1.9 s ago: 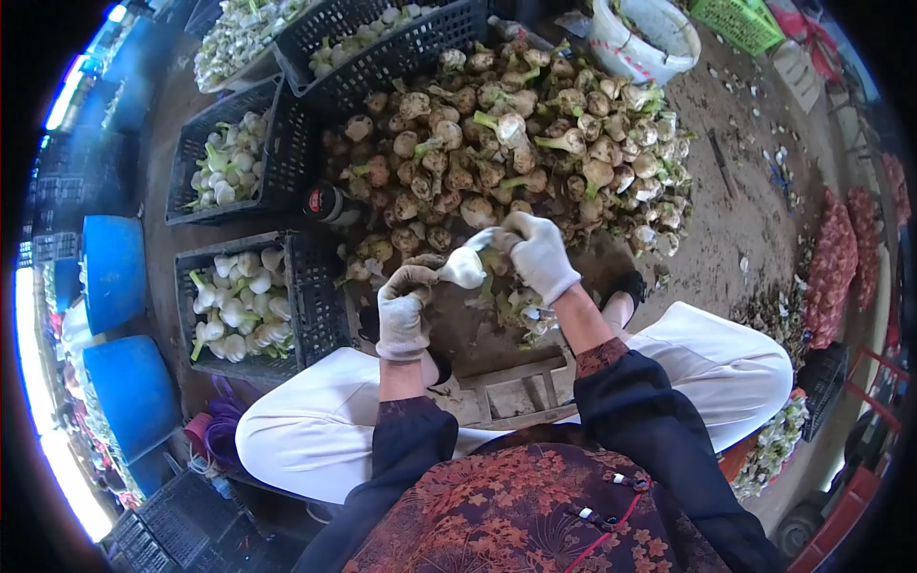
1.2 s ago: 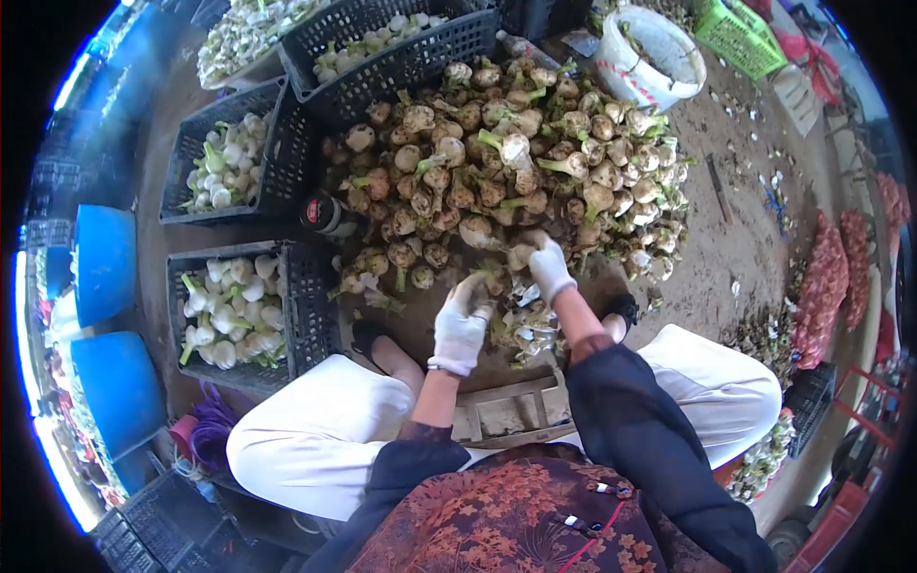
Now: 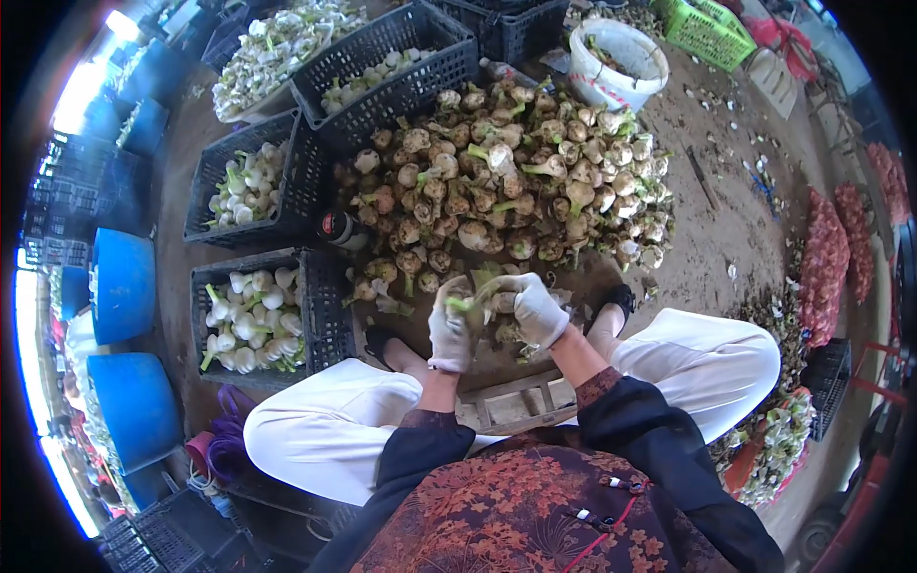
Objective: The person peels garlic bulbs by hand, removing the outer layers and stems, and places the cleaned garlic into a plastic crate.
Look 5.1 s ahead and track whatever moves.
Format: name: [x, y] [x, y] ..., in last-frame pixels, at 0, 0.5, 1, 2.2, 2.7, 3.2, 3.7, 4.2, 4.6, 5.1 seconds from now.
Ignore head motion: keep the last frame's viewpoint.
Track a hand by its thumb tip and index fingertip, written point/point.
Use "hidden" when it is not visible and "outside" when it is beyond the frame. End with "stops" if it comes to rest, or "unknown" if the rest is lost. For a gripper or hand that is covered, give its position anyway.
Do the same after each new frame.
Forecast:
small garlic bulb with green stem: [461, 305] [473, 300] [481, 308] [470, 303] [468, 274] hidden hidden hidden hidden hidden
large purple-tinged garlic bulb: [521, 245] [521, 245] [521, 245] [521, 245] [521, 245] [521, 234] [478, 272] [478, 287] [480, 306] [480, 285]
left hand: [453, 292]/[463, 283] [465, 303]/[463, 293] [474, 312]/[475, 302] [453, 304]/[463, 287] [452, 285]/[449, 276] [346, 223]/[352, 214] [498, 293]/[470, 245] [501, 298]/[475, 263] [455, 280]/[489, 284] [462, 287]/[461, 270]
right hand: [489, 300]/[480, 297] [527, 281]/[520, 267] [507, 298]/[505, 294] [491, 288]/[482, 265] [489, 282]/[491, 271] [526, 249]/[523, 242] [495, 256]/[495, 257] [494, 273]/[491, 277] [513, 300]/[510, 284] [512, 297]/[499, 293]

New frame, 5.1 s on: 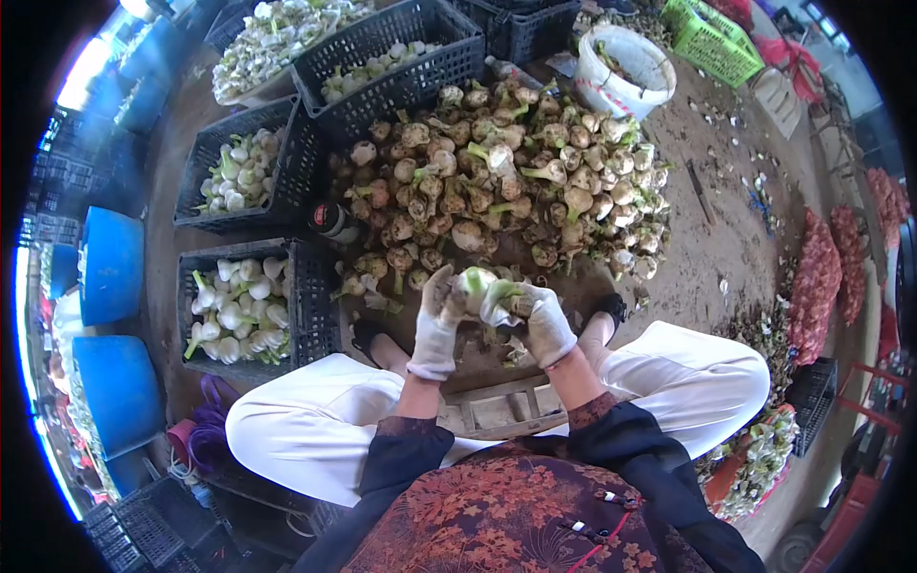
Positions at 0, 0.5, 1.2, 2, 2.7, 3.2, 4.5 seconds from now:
large purple-tinged garlic bulb: [474, 289] [464, 312] [487, 331] [467, 290] [482, 308] [380, 238] [254, 138]
large garlic bulb with green stem: [467, 235] [467, 235] [467, 235] [467, 235] [467, 235] [467, 235] [460, 296]
left hand: [455, 290]/[456, 272] [442, 294]/[459, 289] [471, 308]/[494, 299] [449, 296]/[444, 282] [458, 309]/[457, 292] [354, 242]/[373, 230] [474, 302]/[456, 279]
right hand: [505, 303]/[493, 297] [522, 273]/[522, 261] [508, 293]/[509, 288] [479, 308]/[495, 293] [541, 279]/[540, 278] [479, 322]/[476, 315] [482, 282]/[482, 277]

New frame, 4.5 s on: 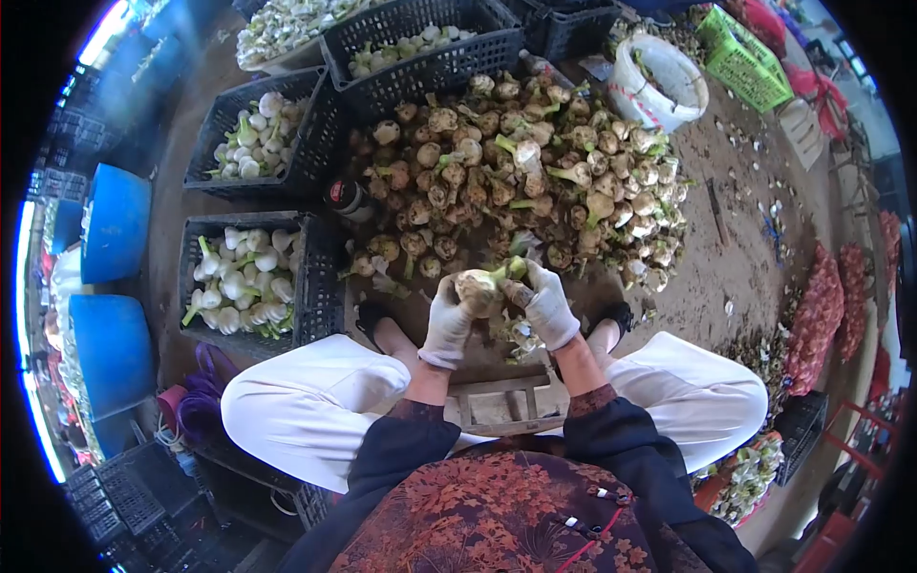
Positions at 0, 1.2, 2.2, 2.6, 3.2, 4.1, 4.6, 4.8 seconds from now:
large garlic bulb with green stem: [479, 291] [493, 302] [514, 314] [444, 286] hidden hidden hidden hidden
left hand: [492, 299]/[474, 273] [493, 296]/[485, 276] [504, 309]/[508, 281] [416, 278]/[446, 270] [320, 283]/[341, 269] [420, 275]/[422, 272] [444, 288]/[440, 284] [451, 285]/[437, 273]
right hand: [503, 280]/[503, 274] [525, 314]/[513, 312] [546, 292]/[538, 284] [608, 284]/[600, 277] [408, 456]/[362, 412] [528, 303]/[527, 300] [450, 249]/[452, 242] [472, 280]/[472, 264]

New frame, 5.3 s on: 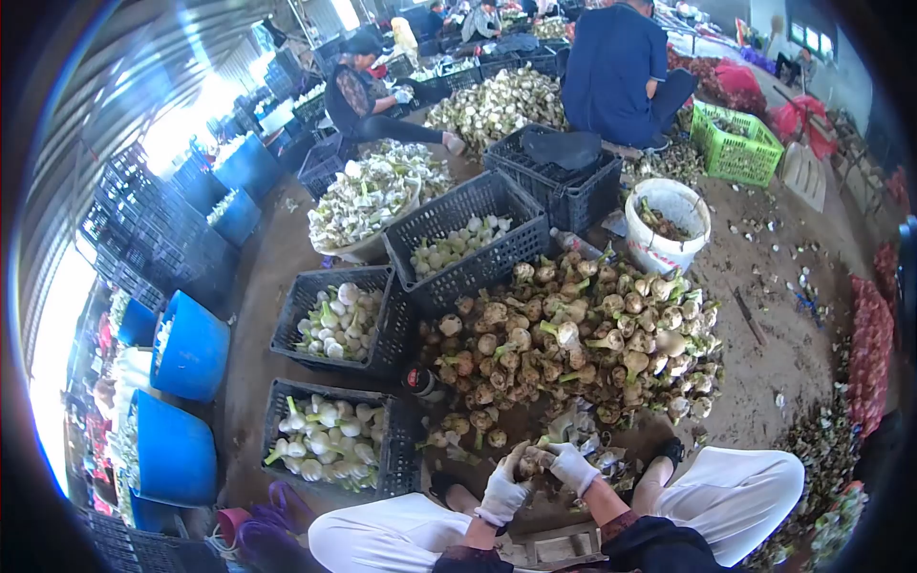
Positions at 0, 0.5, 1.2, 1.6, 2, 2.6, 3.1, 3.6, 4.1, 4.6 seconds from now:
garlic bulb with green stem: [529, 461] [527, 462] [538, 463] [538, 469] [538, 463] [543, 459] [553, 461] [534, 469] hidden hidden
left hand: [540, 476]/[527, 443] [515, 457]/[532, 444] [527, 457]/[538, 447] [521, 452]/[546, 457] [537, 465]/[538, 450] [541, 462]/[534, 440] [536, 455]/[532, 442] [516, 460]/[525, 454] [394, 381]/[414, 373] [559, 460]/[553, 427]
right hand: [531, 454]/[530, 456] [547, 458]/[539, 448] [557, 456]/[550, 456] [550, 465]/[547, 468] [564, 466]/[559, 457] [570, 461]/[562, 457] [582, 438]/[576, 433] [621, 436]/[615, 430] [605, 459]/[603, 447] [573, 430]/[568, 432]

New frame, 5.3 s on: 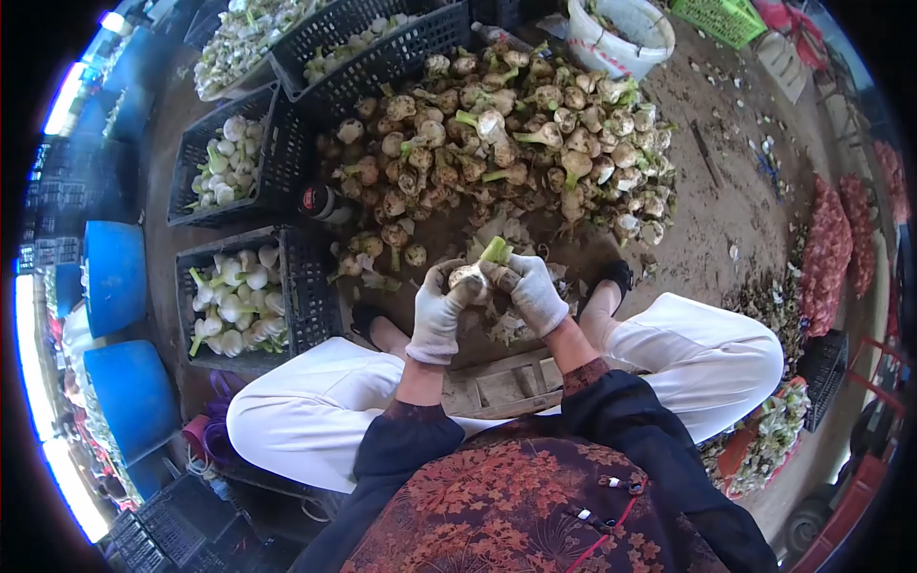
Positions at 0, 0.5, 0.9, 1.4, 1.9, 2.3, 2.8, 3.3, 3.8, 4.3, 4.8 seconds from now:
garlic bulb with green stem: [468, 282] [481, 286] [477, 287] [485, 284] [425, 260] [419, 276] hidden hidden hidden hidden hidden
left hand: [473, 282]/[461, 265] [461, 278]/[472, 273] [447, 265]/[475, 266] [478, 285]/[471, 276] [406, 280]/[403, 264] [395, 302]/[394, 287] [508, 317]/[505, 274] [510, 347]/[510, 341] [534, 386]/[525, 368] [503, 323]/[504, 303] [510, 310]/[511, 298]
right hand: [487, 270]/[481, 273] [497, 281]/[491, 271] [508, 283]/[499, 267] [505, 287]/[494, 286] [489, 271]/[490, 244] [532, 233]/[534, 230] [499, 289]/[488, 248] [508, 341]/[509, 328] [532, 365]/[520, 341] [526, 314]/[510, 311] [528, 298]/[493, 298]

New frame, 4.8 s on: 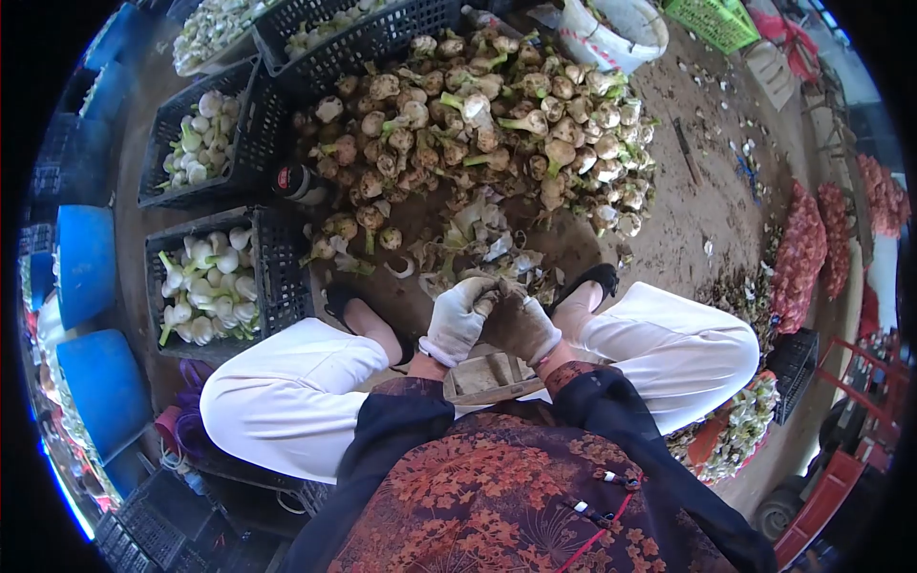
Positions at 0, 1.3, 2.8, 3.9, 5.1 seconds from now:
garlic bulb with short green stem: [494, 297] [475, 245] [411, 255] hidden hidden
small dirty garlic bulb: [390, 238] [390, 238] [390, 238] [380, 245] [424, 285]
left hand: [492, 297]/[493, 285] [486, 256]/[467, 227] [399, 274]/[390, 257] [372, 282]/[352, 254] [421, 279]/[419, 279]
right hand: [511, 285]/[475, 284] [508, 249]/[506, 248] [448, 268]/[457, 247] [384, 233]/[382, 230] [452, 293]/[442, 290]

